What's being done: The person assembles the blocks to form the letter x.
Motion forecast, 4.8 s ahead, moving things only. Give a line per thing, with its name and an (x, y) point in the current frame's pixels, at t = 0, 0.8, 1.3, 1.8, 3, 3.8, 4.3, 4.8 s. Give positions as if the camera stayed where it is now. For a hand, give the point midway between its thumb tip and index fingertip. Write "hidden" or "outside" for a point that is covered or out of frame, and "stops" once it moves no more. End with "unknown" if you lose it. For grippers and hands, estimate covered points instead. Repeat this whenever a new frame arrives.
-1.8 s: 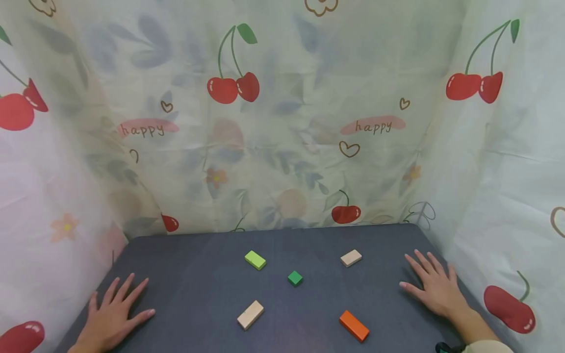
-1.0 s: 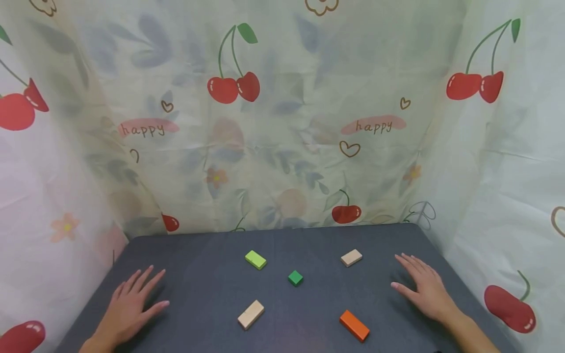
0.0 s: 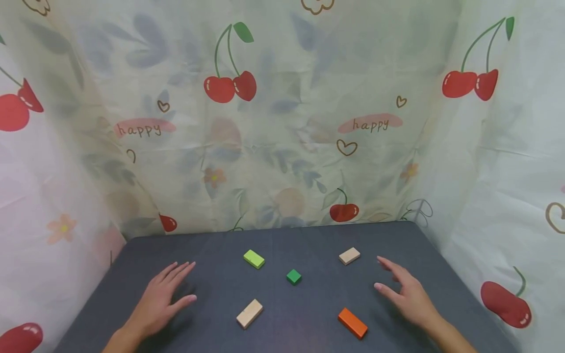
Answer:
left hand: (200, 275) (214, 271) (227, 266) (241, 266) (272, 267) (284, 270) (289, 269) (292, 269)
right hand: (373, 268) (365, 274) (357, 278) (351, 284) (341, 299) (341, 308) (343, 312) (344, 316)

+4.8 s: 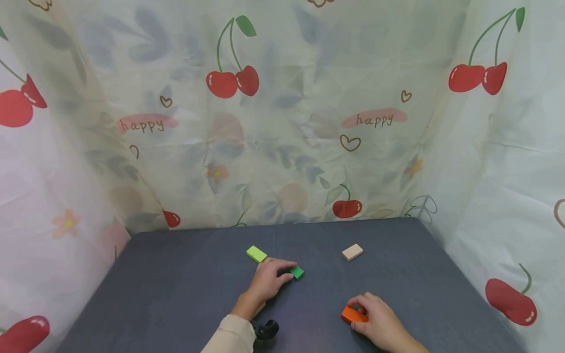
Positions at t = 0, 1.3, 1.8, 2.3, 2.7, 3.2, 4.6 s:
orange rectangular block: (356, 318) (344, 299) (338, 297) (334, 293) (332, 292) (328, 291) (314, 284)
right hand: (346, 312) (335, 290) (330, 287) (325, 285) (323, 283) (319, 282) (307, 277)

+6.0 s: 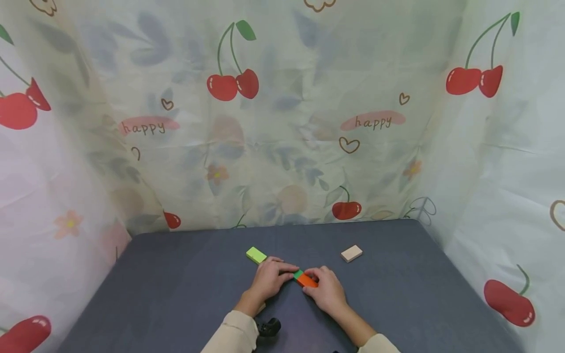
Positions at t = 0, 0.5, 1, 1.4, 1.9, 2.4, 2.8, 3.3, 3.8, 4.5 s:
left hand: (295, 268) (296, 267) (297, 268) (299, 267) (300, 271) (302, 280) (302, 283) (303, 288) (304, 286) (308, 284)
right hand: (303, 278) (303, 278) (304, 276) (309, 268) (315, 260) (321, 258) (325, 258) (328, 259) (334, 258) (341, 256)

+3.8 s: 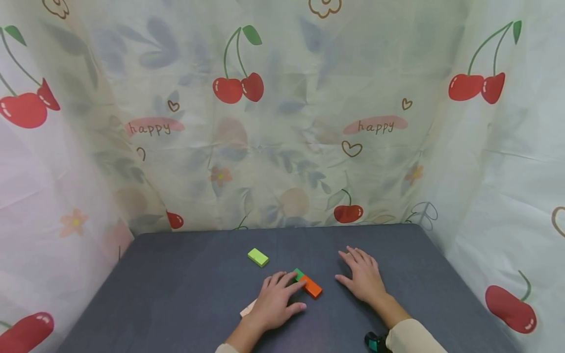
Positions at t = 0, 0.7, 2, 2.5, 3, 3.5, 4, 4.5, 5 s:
pale wooden block: (354, 256) (354, 256) (349, 260) (349, 263) (345, 262) (337, 261) (333, 261) (329, 263) (327, 265)
right hand: (336, 261) (343, 259) (343, 258) (343, 260) (338, 259) (332, 258) (328, 258) (325, 261) (321, 263)

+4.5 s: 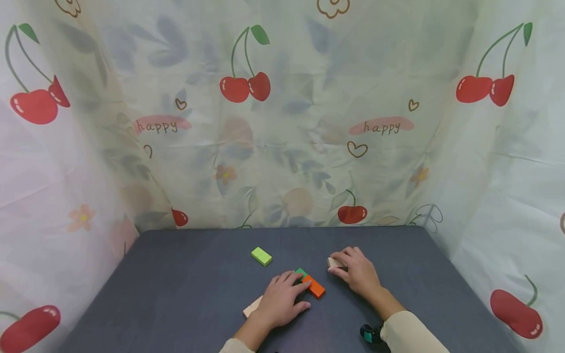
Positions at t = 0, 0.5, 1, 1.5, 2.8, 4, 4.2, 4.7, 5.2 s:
pale wooden block: (335, 263) (332, 265) (331, 266) (327, 266) (319, 268) (313, 269) stops
right hand: (328, 261) (324, 263) (324, 265) (320, 265) (312, 266) (310, 266) (310, 266) (310, 261) (308, 260)

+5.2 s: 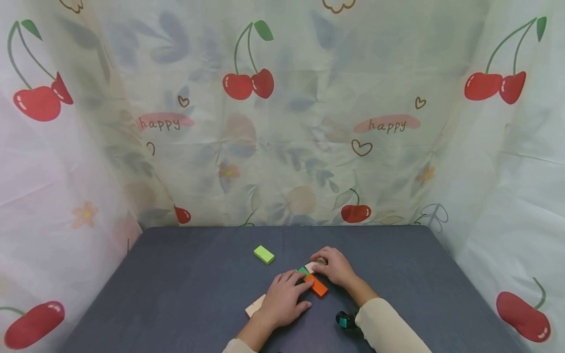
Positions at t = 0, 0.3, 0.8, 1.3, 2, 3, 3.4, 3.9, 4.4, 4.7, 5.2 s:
right hand: (310, 259) (310, 259) (308, 258) (310, 256) (313, 263) (310, 274) stops

